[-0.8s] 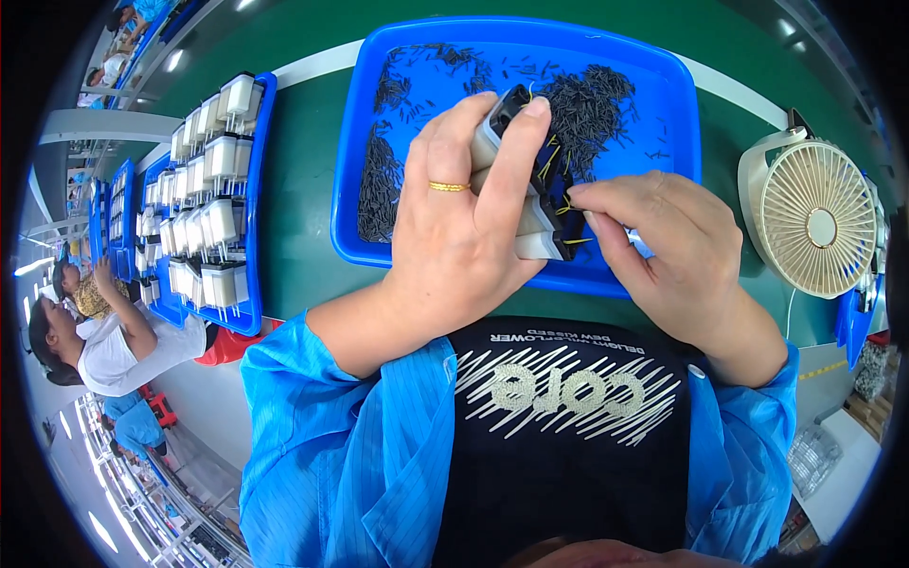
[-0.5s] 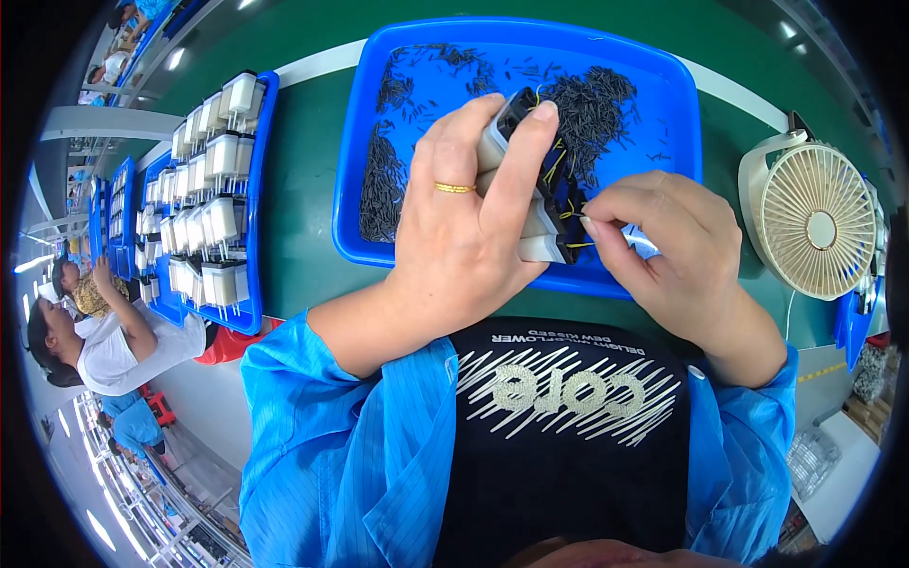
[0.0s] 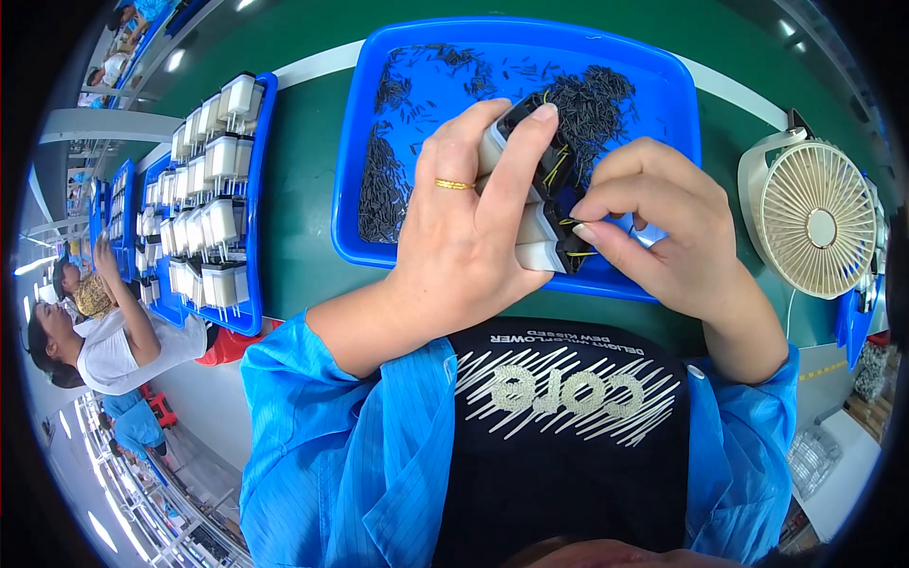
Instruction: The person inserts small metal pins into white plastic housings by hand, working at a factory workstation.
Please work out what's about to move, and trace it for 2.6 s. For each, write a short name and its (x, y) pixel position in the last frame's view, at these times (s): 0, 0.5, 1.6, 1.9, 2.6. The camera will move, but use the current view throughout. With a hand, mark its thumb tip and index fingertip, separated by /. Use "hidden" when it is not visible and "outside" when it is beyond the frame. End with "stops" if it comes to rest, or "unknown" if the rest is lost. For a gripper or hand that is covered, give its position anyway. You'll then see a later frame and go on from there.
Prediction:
bunch of white plastic housings with black caps and yellow wires: (527, 185) (531, 189) (542, 196) (547, 200) (530, 171)
left hand: (532, 231)/(545, 110) (541, 219)/(551, 114) (540, 216)/(582, 134) (559, 231)/(587, 145) (550, 227)/(523, 89)
right hand: (585, 229)/(593, 209) (581, 234)/(586, 223) (581, 242)/(596, 230) (580, 247)/(603, 234) (626, 184)/(632, 170)

